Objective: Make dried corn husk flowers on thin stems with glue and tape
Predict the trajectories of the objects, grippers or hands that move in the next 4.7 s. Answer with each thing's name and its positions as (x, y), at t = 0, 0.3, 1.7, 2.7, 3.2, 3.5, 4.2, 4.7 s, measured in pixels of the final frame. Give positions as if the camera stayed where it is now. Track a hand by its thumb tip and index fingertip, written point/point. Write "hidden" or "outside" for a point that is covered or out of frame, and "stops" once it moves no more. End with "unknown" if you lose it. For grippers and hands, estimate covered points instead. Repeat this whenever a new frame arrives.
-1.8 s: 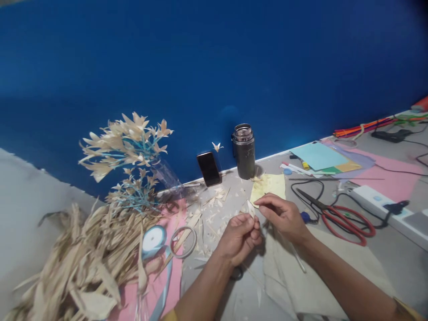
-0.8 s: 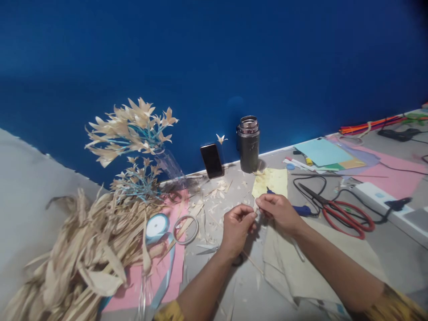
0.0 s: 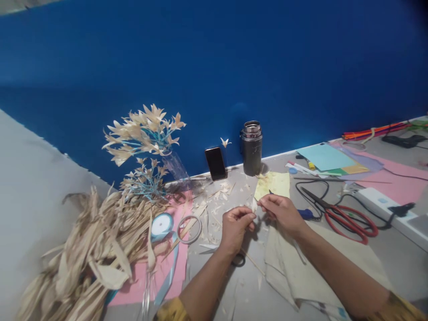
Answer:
corn husk flower on thin stem: (255, 207) (254, 209) (238, 210) (250, 205) (228, 207) (209, 209) (205, 211) (209, 203)
small corn husk petal: hidden hidden hidden hidden hidden hidden (227, 185) (229, 208)
left hand: (257, 213)/(253, 213) (254, 213)/(253, 212) (241, 203)/(238, 215) (254, 213)/(248, 212) (229, 214)/(226, 215) (210, 217)/(209, 220) (205, 217)/(205, 221) (211, 210)/(211, 215)
right hand: (259, 199)/(259, 207) (257, 207)/(255, 206) (259, 203)/(260, 207) (261, 200)/(261, 203) (259, 200)/(262, 207) (233, 188)/(234, 188) (224, 184)/(226, 180) (231, 212)/(234, 212)

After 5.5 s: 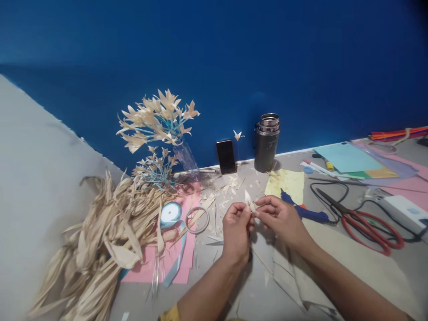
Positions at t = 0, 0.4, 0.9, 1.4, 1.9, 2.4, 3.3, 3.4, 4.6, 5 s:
corn husk flower on thin stem: (248, 200) (251, 200) (246, 199) (251, 198) (264, 190) (266, 192) (268, 190) (268, 190) (270, 188) (271, 189)
left hand: (252, 204)/(246, 210) (256, 205)/(248, 210) (253, 204)/(246, 208) (258, 206)/(248, 208) (268, 183)/(260, 187) (269, 186)/(261, 191) (271, 185)/(264, 189) (271, 185)/(264, 190) (272, 185)/(264, 189) (274, 188)/(266, 191)
right hand: (254, 213)/(256, 207) (255, 207)/(259, 216) (254, 204)/(260, 212) (265, 203)/(267, 210) (310, 216)/(297, 202) (302, 210)/(293, 201) (297, 212)/(297, 216) (296, 212)/(297, 215) (306, 212)/(295, 198) (293, 199)/(285, 200)

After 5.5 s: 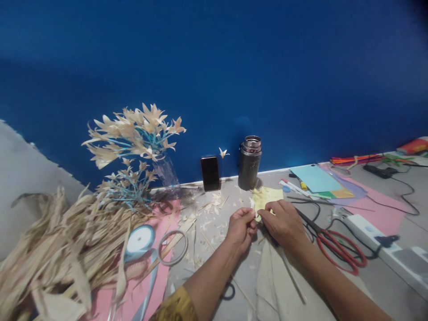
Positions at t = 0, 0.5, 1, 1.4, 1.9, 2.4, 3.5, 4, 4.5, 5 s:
corn husk flower on thin stem: (253, 207) (259, 210) (259, 212) (259, 209) (262, 217) (263, 219) (267, 215) (267, 216) (268, 220) (266, 216)
small corn husk petal: (258, 218) (261, 211) (261, 213) (262, 211) (262, 217) (264, 219) (268, 215) stops
left hand: (258, 211)/(251, 213) (263, 214)/(257, 215) (262, 213)/(255, 216) (261, 213)/(255, 214) (265, 225)/(260, 222) (269, 227)/(263, 227) (269, 220)/(262, 217) (269, 218)/(262, 218) (271, 223)/(265, 224) (270, 224)/(262, 223)
right hand: (263, 212)/(262, 218) (262, 206)/(261, 210) (262, 208)/(261, 211) (269, 210)/(266, 212) (267, 219)/(267, 223) (269, 222)/(268, 227) (271, 218)/(271, 223) (270, 219)/(271, 223) (272, 221)/(272, 228) (269, 219)/(269, 223)

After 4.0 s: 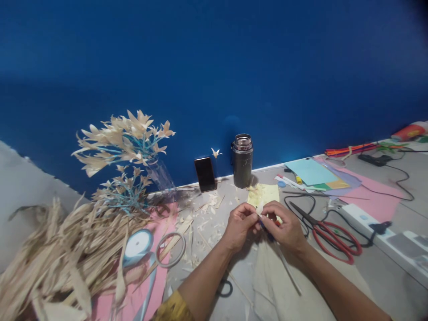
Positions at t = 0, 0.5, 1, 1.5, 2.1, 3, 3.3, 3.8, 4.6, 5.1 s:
corn husk flower on thin stem: (259, 212) (260, 216) (258, 212) (259, 213) (236, 212) (226, 223) (202, 221) (187, 223) (193, 216) (218, 217)
small corn husk petal: (259, 211) (260, 215) (260, 212) (261, 210) (239, 209) (231, 222) (205, 217) (191, 219) (198, 214) (223, 212)
small corn husk petal: hidden hidden hidden hidden hidden hidden hidden (215, 199) (220, 213) (228, 222)
left hand: (261, 214)/(255, 215) (263, 218)/(258, 220) (262, 219)/(256, 219) (261, 218)/(255, 218) (238, 218)/(235, 220) (230, 230)/(226, 230) (204, 228)/(200, 233) (189, 229)/(188, 235) (197, 222)/(198, 225) (225, 221)/(219, 226)
right hand: (262, 215)/(263, 219) (263, 216)/(263, 223) (262, 215)/(262, 219) (261, 215)/(262, 219) (258, 211)/(259, 218) (240, 218)/(243, 228) (233, 203)/(234, 208) (212, 199)/(213, 193) (215, 210)/(224, 221) (224, 226)/(233, 233)

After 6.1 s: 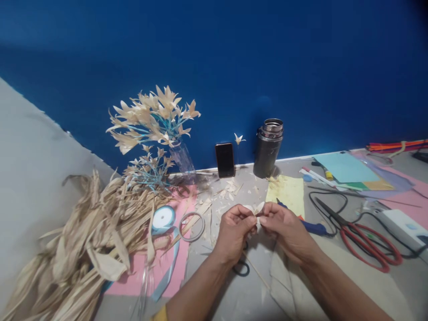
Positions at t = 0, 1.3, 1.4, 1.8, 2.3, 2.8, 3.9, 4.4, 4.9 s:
corn husk flower on thin stem: (254, 210) (266, 196) (266, 197) (261, 190) (272, 198) (265, 193) stops
blue hot glue gun: (301, 222) (290, 218) (291, 219) (294, 217) (321, 201) (285, 220) stops
left hand: (260, 217)/(250, 218) (269, 193)/(258, 196) (269, 195)/(259, 197) (264, 190)/(257, 193) (274, 197)/(267, 200) (267, 192)/(258, 195) stops
right hand: (260, 216)/(267, 218) (310, 231)/(293, 218) (309, 232)/(295, 222) (309, 229)/(297, 219) (318, 213)/(310, 204) (292, 230)/(281, 228) (297, 231)/(284, 228) (297, 231)/(284, 226) (297, 230)/(281, 223)

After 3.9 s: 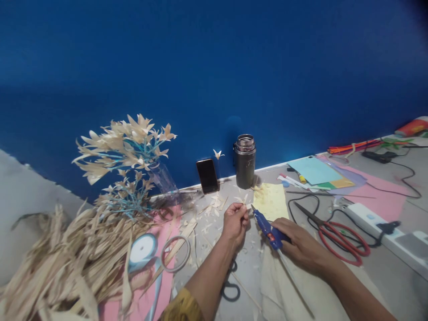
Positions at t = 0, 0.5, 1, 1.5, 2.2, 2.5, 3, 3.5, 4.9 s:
corn husk flower on thin stem: (247, 205) (247, 205) (247, 205) (245, 203) (254, 210) stops
small corn husk petal: hidden hidden hidden hidden (259, 215) (265, 204) (258, 208) stops
left hand: (249, 205)/(241, 209) (248, 205)/(241, 209) (248, 206)/(240, 209) (247, 205)/(240, 208) (258, 211)/(250, 212) (260, 211)/(252, 212) (261, 211)/(255, 213) (261, 212)/(256, 212) (257, 211)/(251, 215)
right hand: (281, 240)/(269, 240) (281, 240)/(269, 238) (281, 240)/(266, 234) (285, 235)/(274, 231) (263, 211)/(264, 216) (264, 202)/(266, 204) (258, 204)/(260, 204) (259, 206)/(260, 206) (259, 213)/(262, 210)

